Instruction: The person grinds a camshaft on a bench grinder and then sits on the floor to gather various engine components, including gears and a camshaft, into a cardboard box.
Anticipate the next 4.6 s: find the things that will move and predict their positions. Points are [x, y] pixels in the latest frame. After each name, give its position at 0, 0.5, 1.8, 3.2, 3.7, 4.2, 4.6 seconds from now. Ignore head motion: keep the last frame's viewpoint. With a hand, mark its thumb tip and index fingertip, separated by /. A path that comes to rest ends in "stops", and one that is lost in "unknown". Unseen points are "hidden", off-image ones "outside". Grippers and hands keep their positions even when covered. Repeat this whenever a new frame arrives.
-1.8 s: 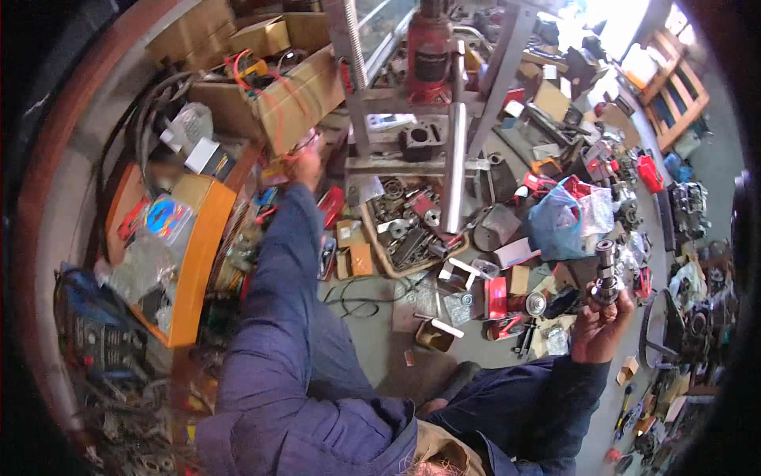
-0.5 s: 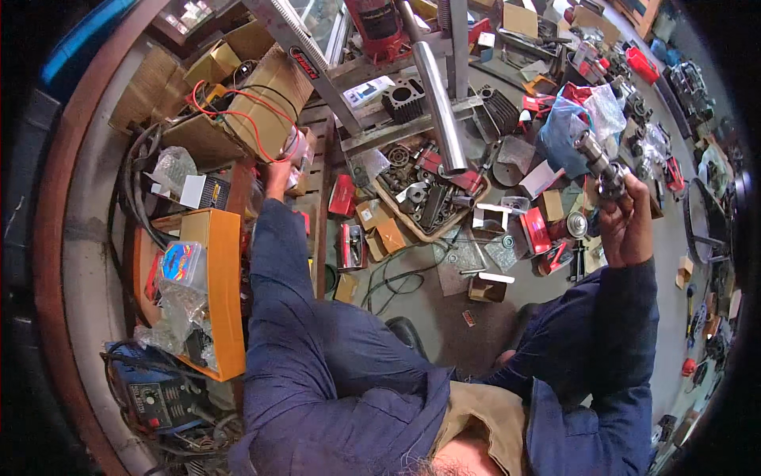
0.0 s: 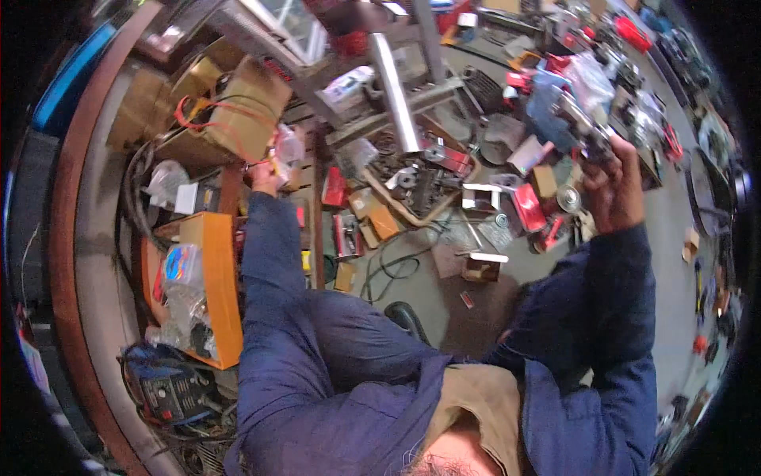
steel camshaft with bearing: [583, 129] [586, 107] [522, 117] [501, 175] [477, 212] [479, 215] [470, 206]
clear plastic zip bag: [281, 167] [376, 189] [429, 245] [464, 209] [446, 196] [446, 221] [451, 209]
left hand: [268, 169]/[262, 163] [382, 186]/[379, 182] [419, 197]/[408, 221] [444, 192]/[441, 198] [444, 191]/[441, 198] [436, 194]/[437, 189] [443, 196]/[435, 192]
right hand: [613, 132]/[591, 128] [621, 118]/[594, 114] [549, 115]/[532, 130] [526, 140]/[503, 151] [491, 170]/[468, 183] [474, 179]/[456, 193] [472, 226]/[465, 181]

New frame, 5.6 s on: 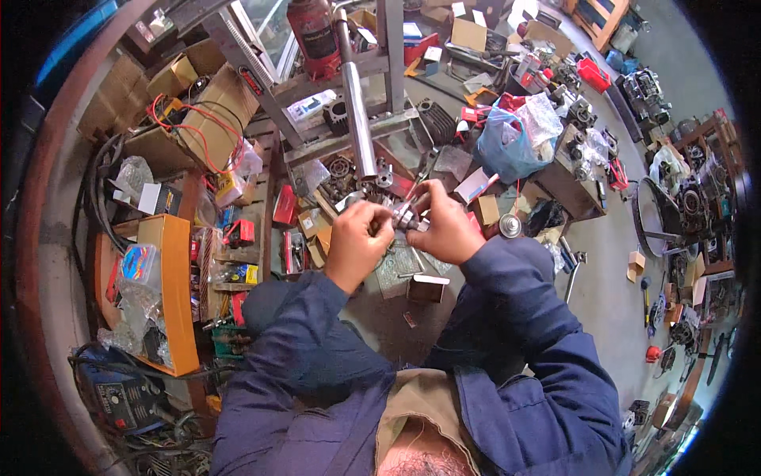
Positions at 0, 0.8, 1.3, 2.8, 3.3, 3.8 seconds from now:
steel camshaft with bearing: [404, 217] [399, 230] [402, 224] [321, 198] [302, 196] [297, 182]
clear plastic zip bag: [390, 214] [395, 231] [397, 228] [326, 204] [312, 197] [313, 179]
aerosol spray can with red straw: [507, 227] [507, 227] [507, 227] [507, 227] [511, 228] [560, 252]
left hand: [388, 221]/[387, 213] [394, 218]/[397, 215] [388, 214]/[395, 210] [298, 176]/[335, 179] [272, 183]/[310, 166] [262, 171]/[301, 150]
right hand: [412, 233]/[421, 189] [410, 229]/[399, 198] [412, 221]/[406, 169] [539, 183]/[551, 153] [519, 219]/[555, 210] [614, 247]/[669, 201]

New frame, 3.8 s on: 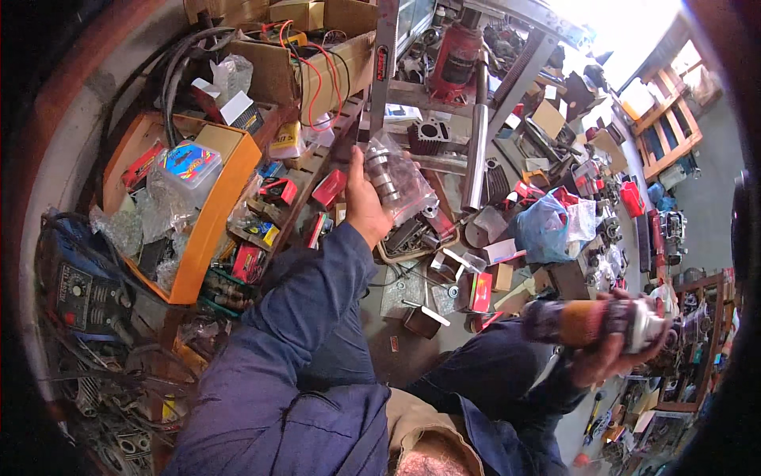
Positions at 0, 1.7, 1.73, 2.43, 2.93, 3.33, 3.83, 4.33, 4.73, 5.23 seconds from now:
steel camshaft with bearing: [382, 175] [395, 184] [395, 184] [395, 185] [400, 189] [404, 194] [382, 193] [371, 193] [379, 206] [375, 225]
clear plastic zip bag: [397, 181] [404, 188] [404, 188] [404, 191] [406, 196] [410, 202] [383, 188] [373, 189] [384, 215] [375, 229]
aerosol spray can with red straw: [591, 324] [461, 299] [461, 299] [458, 298] [453, 290] [456, 290] [591, 307] [568, 359] [544, 348] [534, 344]
left hand: [356, 148]/[400, 150] [365, 151]/[412, 155] [365, 151]/[412, 155] [367, 152]/[413, 157] [377, 159]/[421, 168] [382, 166]/[423, 172] [373, 164]/[387, 176] [369, 163]/[390, 174] [380, 183]/[392, 188] [387, 182]/[398, 205]
right hand: [621, 335]/[664, 318] [439, 316]/[473, 276] [439, 316]/[472, 275] [438, 314]/[468, 274] [431, 304]/[456, 268] [435, 308]/[458, 268] [609, 312]/[649, 320] [576, 348]/[597, 359] [549, 343]/[565, 349] [536, 342]/[555, 343]

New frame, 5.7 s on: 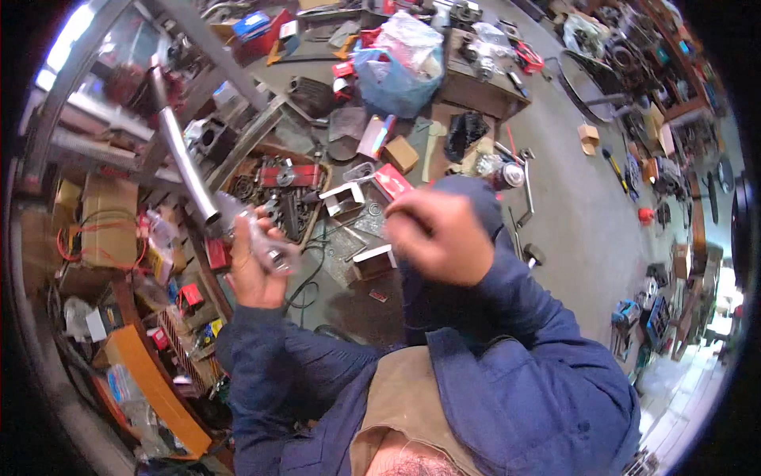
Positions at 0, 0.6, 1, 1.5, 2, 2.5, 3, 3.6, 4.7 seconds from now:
steel camshaft with bearing: [264, 246] [313, 210] [323, 222] [300, 227] [297, 229] [300, 227] [296, 229] [311, 219] [323, 241]
clear plastic zip bag: [264, 244] [320, 203] [329, 213] [318, 220] [313, 222] [316, 224] [315, 225] [320, 226] [325, 241]
left hand: [240, 218]/[258, 207] [275, 209]/[307, 194] [316, 244]/[332, 207] [308, 226]/[304, 207] [307, 228]/[304, 211] [314, 232]/[308, 213] [314, 233]/[305, 213] [324, 237]/[313, 214] [340, 252]/[331, 228]
right hand: [410, 232]/[411, 212] [347, 226]/[353, 239] [363, 213]/[375, 226] [346, 213]/[352, 210] [340, 217]/[354, 215] [336, 213]/[340, 206] [337, 207]/[338, 201] [334, 211]/[335, 203] [322, 214]/[325, 206]

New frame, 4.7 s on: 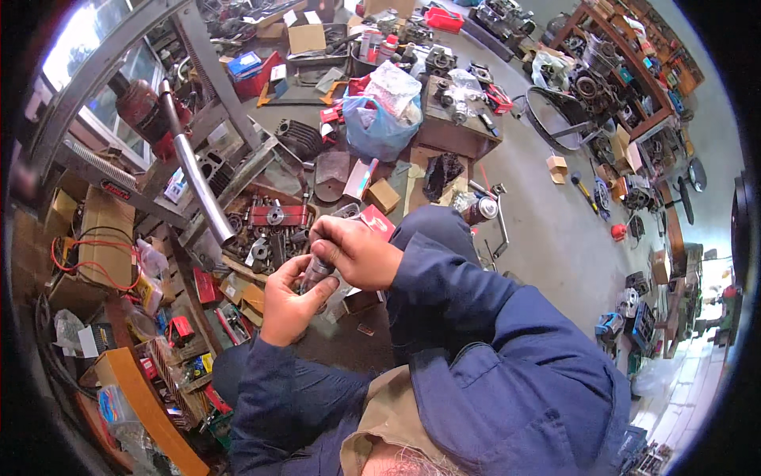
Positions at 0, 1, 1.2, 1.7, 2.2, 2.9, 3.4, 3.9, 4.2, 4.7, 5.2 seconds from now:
steel camshaft with bearing: [316, 273] [291, 268] [297, 265] [311, 249] [369, 221] [352, 236] [467, 415] hidden hidden hidden hidden
clear plastic zip bag: [319, 273] [296, 263] [306, 262] [312, 240] [368, 214] [350, 236] [472, 421] hidden hidden hidden hidden
small printed cardboard box with flap lid: [363, 300] [363, 300] [363, 300] [363, 300] [363, 300] [377, 340] [400, 400] hidden hidden hidden hidden
left hand: [333, 282]/[323, 262] [307, 267]/[300, 252] [308, 264]/[302, 249] [316, 253]/[309, 236] [332, 307]/[329, 280] [343, 284]/[352, 282] [386, 420]/[384, 347] unknown
right hand: [316, 248]/[317, 241] [316, 251]/[320, 242] [322, 244]/[326, 240] [331, 234]/[324, 220] [360, 181]/[354, 203] [361, 256]/[344, 230] [471, 394]/[437, 407] unknown

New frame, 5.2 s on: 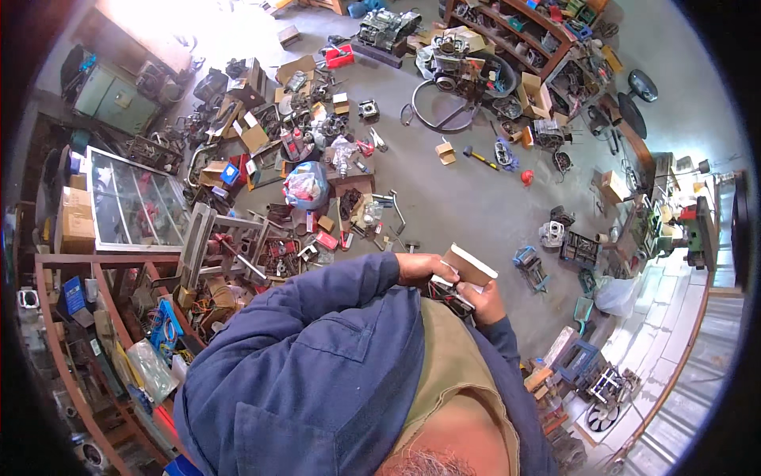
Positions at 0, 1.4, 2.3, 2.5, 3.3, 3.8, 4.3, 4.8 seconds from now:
small printed cardboard box with flap lid: [459, 283] [534, 130] [512, 71] [475, 55] [313, 27] [294, 6] outside outside
left hand: [454, 280]/[462, 282] [527, 119]/[532, 131] [494, 61]/[498, 68] [455, 41]/[468, 44] [296, 28]/[305, 28] [284, 3]/[293, 3] outside outside
right hand: [457, 289]/[458, 266] [539, 129]/[534, 121] [529, 58]/[514, 53] [503, 74]/[493, 76] [436, 62]/[448, 70] outside outside outside

